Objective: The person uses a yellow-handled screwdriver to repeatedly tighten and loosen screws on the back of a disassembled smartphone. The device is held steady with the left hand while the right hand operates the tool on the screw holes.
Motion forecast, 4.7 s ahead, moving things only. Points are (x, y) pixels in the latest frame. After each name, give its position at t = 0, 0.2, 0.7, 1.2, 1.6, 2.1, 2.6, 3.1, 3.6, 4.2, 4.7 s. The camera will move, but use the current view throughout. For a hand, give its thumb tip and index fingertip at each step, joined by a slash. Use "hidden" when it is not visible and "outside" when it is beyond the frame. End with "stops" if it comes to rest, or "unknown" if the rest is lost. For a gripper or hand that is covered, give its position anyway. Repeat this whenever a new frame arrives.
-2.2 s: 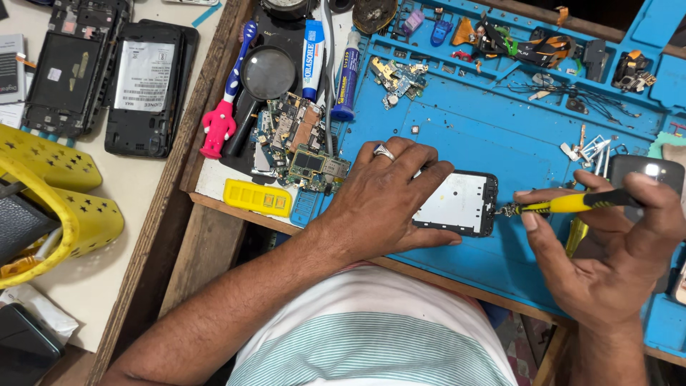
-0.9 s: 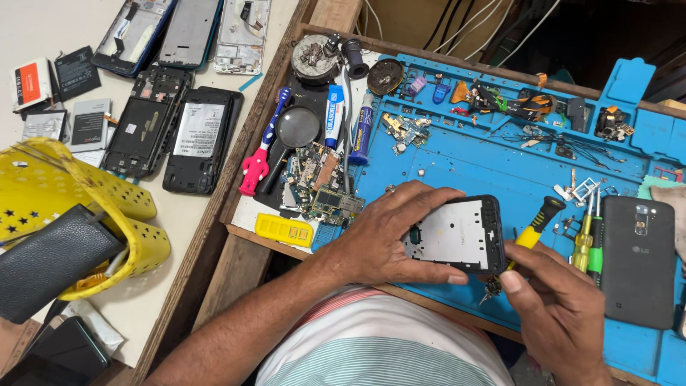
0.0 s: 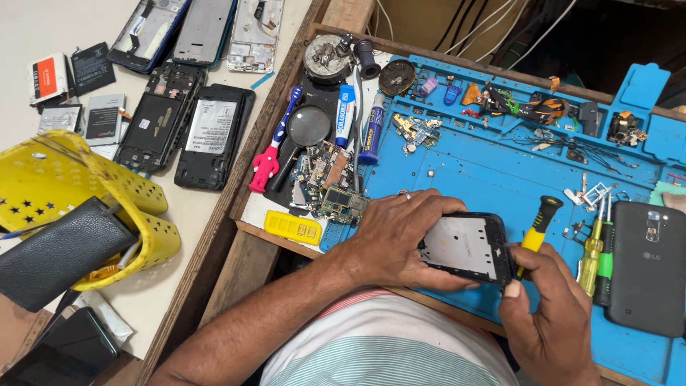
yellow and black screwdriver: (533, 240) (530, 237) (528, 237) (526, 232) (527, 237) (531, 243) (619, 235) (581, 227) (570, 229) (562, 236) (564, 238)
left hand: (467, 287)/(460, 208) (469, 287)/(460, 209) (470, 291)/(469, 205) (466, 292)/(472, 213) (465, 301)/(483, 212) (466, 306)/(488, 213) (474, 272)/(477, 188) (467, 272)/(463, 199) stops
right hand: (510, 278)/(513, 251) (508, 277)/(511, 249) (516, 278)/(511, 252) (511, 275)/(511, 249) (512, 281)/(510, 254) (514, 290)/(511, 261) (581, 249)/(612, 231) (549, 245)/(636, 217) (540, 242)/(621, 212) (532, 249)/(608, 229) (533, 249)/(609, 228)

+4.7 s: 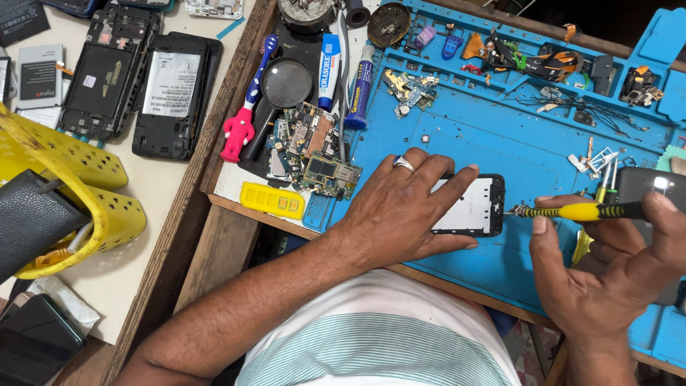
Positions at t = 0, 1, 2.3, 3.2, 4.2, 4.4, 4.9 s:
yellow and black screwdriver: (580, 212) (582, 211) (592, 210) (617, 200) (611, 197) (641, 193) (660, 188)
left hand: (470, 249)/(469, 172) (471, 249)/(471, 170) (470, 247)/(464, 168) (474, 255)/(478, 178) (470, 254)/(471, 177) (469, 253)/(472, 176) (491, 254)/(492, 193)
right hand: (543, 223)/(637, 203) (540, 221)/(637, 203) (550, 216)/(625, 207) (579, 209)/(630, 191) (579, 205)/(627, 180) (610, 199)/(653, 175) (632, 201)/(672, 171)

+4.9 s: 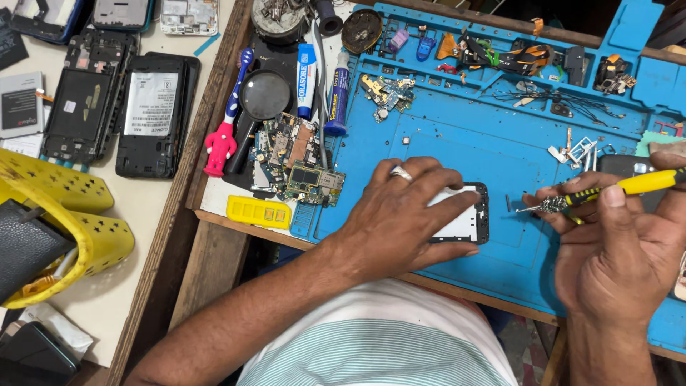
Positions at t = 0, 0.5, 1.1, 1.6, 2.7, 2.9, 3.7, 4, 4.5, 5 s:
yellow and black screwdriver: (638, 184) (633, 192) (631, 192) (589, 198) (550, 199) (555, 199) (556, 198) (561, 199) (561, 197) (566, 196)
opened black smartphone with white inner plate: (450, 220) (385, 203) (385, 203) (452, 216) stops
left hand: (476, 257)/(474, 196) (516, 234)/(503, 218) (491, 250)/(483, 183) (465, 259)/(466, 183) (465, 262)/(466, 187) stops
right hand: (611, 198)/(649, 166) (596, 202)/(637, 177) (588, 200)/(629, 186) (554, 201)/(557, 195) (528, 208)/(605, 191) (526, 208)/(610, 190) (536, 214)/(613, 184) (530, 214)/(617, 189) stops

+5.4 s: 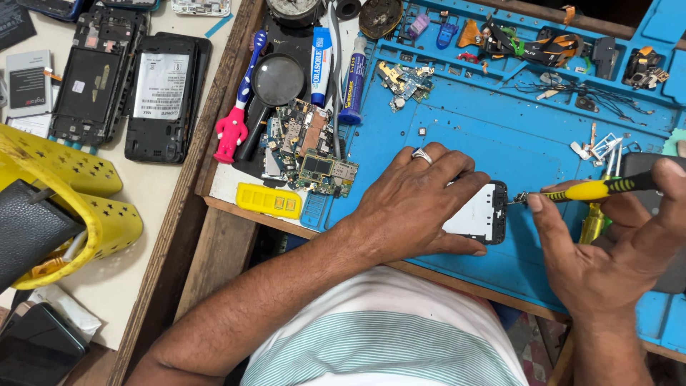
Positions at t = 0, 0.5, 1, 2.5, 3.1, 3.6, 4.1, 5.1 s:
yellow and black screwdriver: (586, 191) (583, 191) (582, 193) (580, 193) (603, 200) (583, 195) (586, 192) (574, 193)
right hand: (541, 205)/(647, 177) (542, 208)/(652, 174) (538, 208)/(655, 176) (539, 208)/(646, 181) (555, 208)/(666, 184) (545, 208)/(652, 187) (546, 206)/(653, 179) (541, 209)/(642, 179)

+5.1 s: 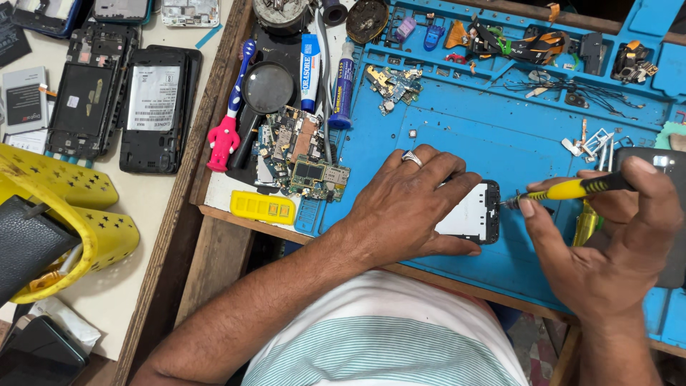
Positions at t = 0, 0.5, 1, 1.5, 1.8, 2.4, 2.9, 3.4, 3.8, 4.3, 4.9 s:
yellow and black screwdriver: (566, 190) (579, 197) (577, 192) (578, 192) (577, 191) (560, 199) (561, 197) (567, 196) (569, 194) (587, 193) (579, 191)
right hand: (535, 207)/(632, 174) (543, 207)/(637, 181) (536, 205)/(640, 176) (538, 204)/(639, 175) (538, 206)/(637, 178) (528, 206)/(617, 186) (531, 208)/(616, 181) (534, 210)/(629, 186) (535, 206)/(638, 182) (549, 207)/(648, 181) (542, 205)/(642, 179)

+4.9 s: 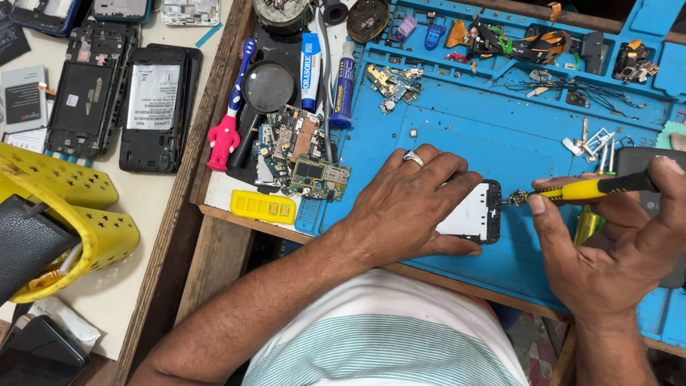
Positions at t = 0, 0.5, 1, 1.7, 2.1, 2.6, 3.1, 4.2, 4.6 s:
yellow and black screwdriver: (581, 190) (601, 188) (583, 188) (579, 189) (603, 188) (584, 187) (575, 189) (584, 187) (581, 189)
right hand: (543, 204)/(644, 178) (562, 201)/(641, 177) (546, 205)/(640, 175) (539, 206)/(642, 175) (557, 202)/(634, 181) (546, 202)/(643, 171) (539, 204)/(639, 174) (547, 203)/(648, 171) (546, 203)/(643, 175)

